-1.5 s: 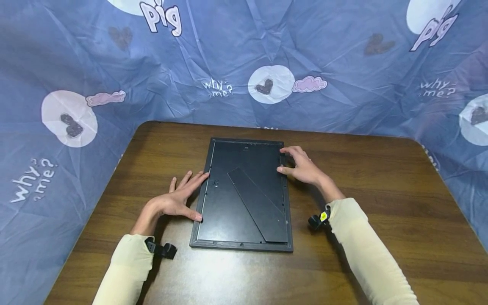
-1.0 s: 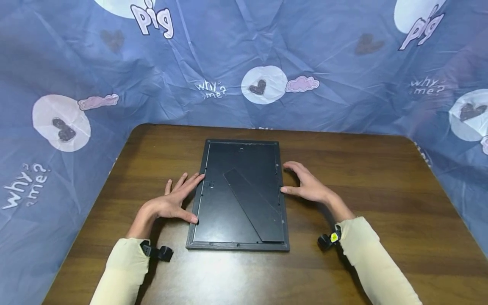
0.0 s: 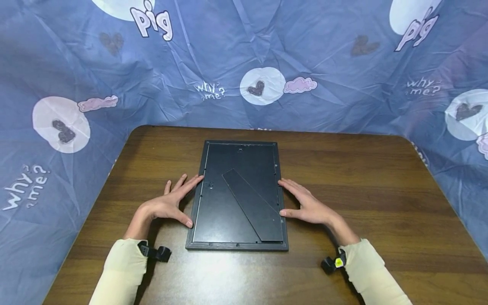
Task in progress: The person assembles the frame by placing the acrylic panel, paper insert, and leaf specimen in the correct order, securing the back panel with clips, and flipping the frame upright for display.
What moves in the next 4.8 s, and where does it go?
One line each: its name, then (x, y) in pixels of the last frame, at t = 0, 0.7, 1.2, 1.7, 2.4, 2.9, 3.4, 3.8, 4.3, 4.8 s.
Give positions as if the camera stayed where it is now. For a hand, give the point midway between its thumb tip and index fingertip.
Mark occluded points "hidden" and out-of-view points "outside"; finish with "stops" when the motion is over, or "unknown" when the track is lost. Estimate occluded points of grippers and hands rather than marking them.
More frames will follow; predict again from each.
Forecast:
black picture frame with leaf specimens: (239, 194) (239, 193) (239, 193) (242, 184) (243, 171) (245, 160) (246, 150) (245, 143) (245, 139) (244, 138)
left hand: (198, 197) (198, 197) (198, 195) (200, 183) (196, 166) (197, 162) (197, 155) (197, 151) stops
right hand: (275, 194) (275, 194) (275, 193) (280, 185) (285, 176) (288, 167) (289, 158) stops

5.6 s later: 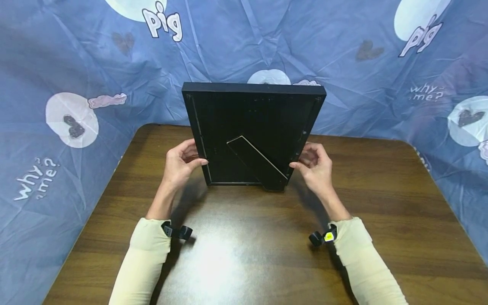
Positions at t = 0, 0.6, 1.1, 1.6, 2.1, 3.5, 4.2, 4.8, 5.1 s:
right hand: (292, 157) (293, 158) (295, 159) (296, 154) (297, 152) (289, 176) (282, 188) (281, 199) (279, 207)

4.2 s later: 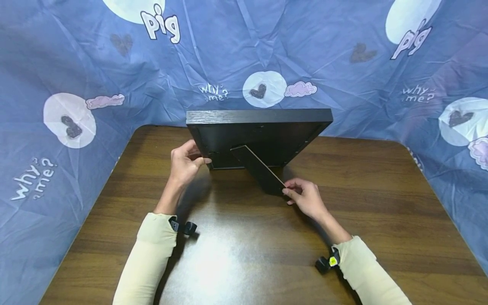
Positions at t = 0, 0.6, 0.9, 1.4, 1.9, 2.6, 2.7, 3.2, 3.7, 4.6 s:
right hand: (279, 187) (278, 199) (276, 207) (273, 220) (272, 227) (272, 230) (272, 230) (272, 231) (273, 230) (303, 198)

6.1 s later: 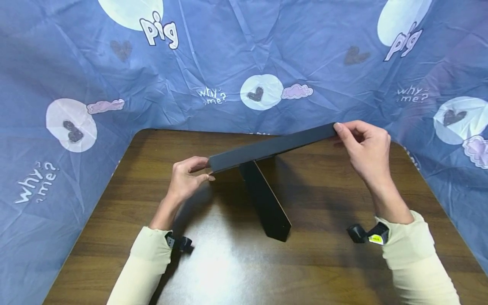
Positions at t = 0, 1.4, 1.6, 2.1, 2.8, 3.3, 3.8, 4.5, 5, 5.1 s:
black picture frame with leaf specimens: (268, 150) (271, 165) (271, 167) (273, 171) (275, 178) stops
left hand: (212, 169) (234, 201) (239, 208) (253, 224) (260, 230) (227, 171) (229, 156) (237, 157) stops
right hand: (328, 128) (320, 106) (316, 104) (306, 102) (300, 104) (310, 113) (322, 144) (342, 195) stops

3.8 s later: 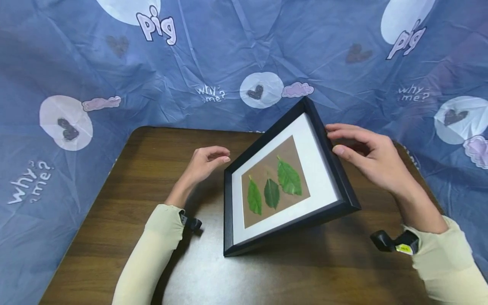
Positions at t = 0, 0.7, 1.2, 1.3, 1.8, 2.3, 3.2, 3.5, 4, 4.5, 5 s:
left hand: (228, 155) (236, 156) (239, 155) (239, 156) (236, 156) (228, 160) (220, 175) (219, 181) (219, 190) (220, 199) (223, 202)
right hand: (324, 144) (344, 197) (344, 201) (344, 200) (346, 192) (352, 173) (359, 147) (355, 136) (347, 123) (338, 112) (338, 109)

